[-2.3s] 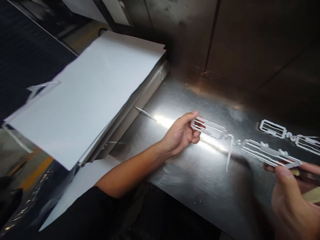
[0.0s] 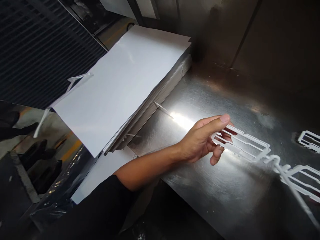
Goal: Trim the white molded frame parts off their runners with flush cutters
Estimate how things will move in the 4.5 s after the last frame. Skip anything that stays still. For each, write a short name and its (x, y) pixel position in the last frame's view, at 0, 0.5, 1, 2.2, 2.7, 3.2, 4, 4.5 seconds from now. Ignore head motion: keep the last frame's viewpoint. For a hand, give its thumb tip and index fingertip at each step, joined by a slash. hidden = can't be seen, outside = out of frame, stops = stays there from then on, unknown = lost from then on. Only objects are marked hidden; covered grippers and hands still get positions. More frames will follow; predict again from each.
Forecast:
flush cutters: hidden hidden outside (274, 181) (272, 182) (275, 185) (279, 192) (276, 185)
white molded frame part: (241, 144) (246, 158) (244, 147) (247, 162) (245, 161) (233, 171) (214, 186) (214, 186)
white molded frame part: (306, 181) outside outside outside outside (267, 174) (247, 149) (242, 152)
white curly plastic runner: (277, 163) (275, 169) (280, 153) (301, 178) (298, 178) (285, 179) (266, 181) (285, 164)
left hand: (239, 116)/(231, 133) (243, 162)/(246, 147) (250, 154)/(252, 141) (250, 173)/(265, 163) (250, 170)/(261, 157) (260, 183)/(251, 173) (272, 181)/(244, 163) (262, 167)/(252, 165)

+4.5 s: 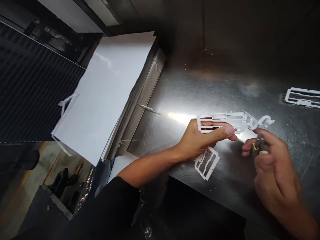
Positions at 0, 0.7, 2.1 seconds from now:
flush cutters: (260, 145) (251, 146) (253, 146)
white molded frame part: (222, 123) (225, 130) (227, 132)
white curly plastic runner: (260, 122) (264, 132) (263, 134)
left hand: (238, 131)/(235, 133) (240, 138)/(236, 139) (246, 140)/(241, 142)
right hand: (258, 151)/(251, 130) (248, 150)/(243, 140) (244, 149)/(257, 122)

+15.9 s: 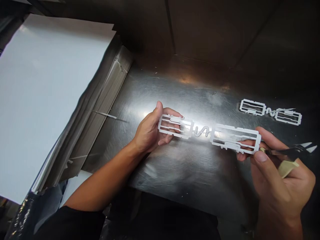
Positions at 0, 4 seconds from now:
flush cutters: (291, 154) (271, 148)
white molded frame part with runner: (235, 139) (229, 138)
left hand: (161, 94)/(179, 119) (162, 100)/(172, 112)
right hand: (252, 150)/(262, 130) (245, 144)/(255, 130)

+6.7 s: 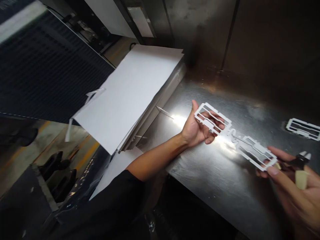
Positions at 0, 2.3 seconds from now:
white molded frame part: (213, 119) (178, 211)
left hand: (193, 98)/(219, 119) (185, 223)/(192, 199)

